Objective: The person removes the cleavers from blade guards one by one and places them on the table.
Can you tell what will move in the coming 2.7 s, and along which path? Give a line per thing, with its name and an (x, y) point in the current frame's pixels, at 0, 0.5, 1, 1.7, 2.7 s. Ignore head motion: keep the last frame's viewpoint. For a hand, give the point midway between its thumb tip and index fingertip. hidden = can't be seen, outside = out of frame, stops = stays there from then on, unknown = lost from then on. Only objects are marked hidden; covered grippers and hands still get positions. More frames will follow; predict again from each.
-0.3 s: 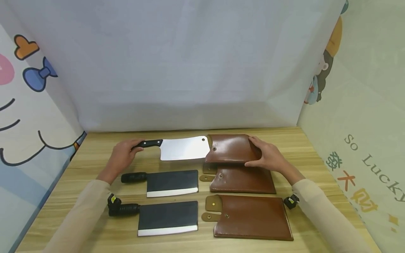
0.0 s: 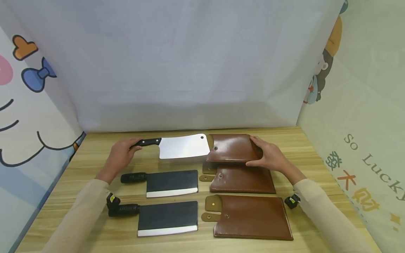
silver cleaver with black handle: (175, 146) (169, 144) (168, 147) (168, 150) (168, 153)

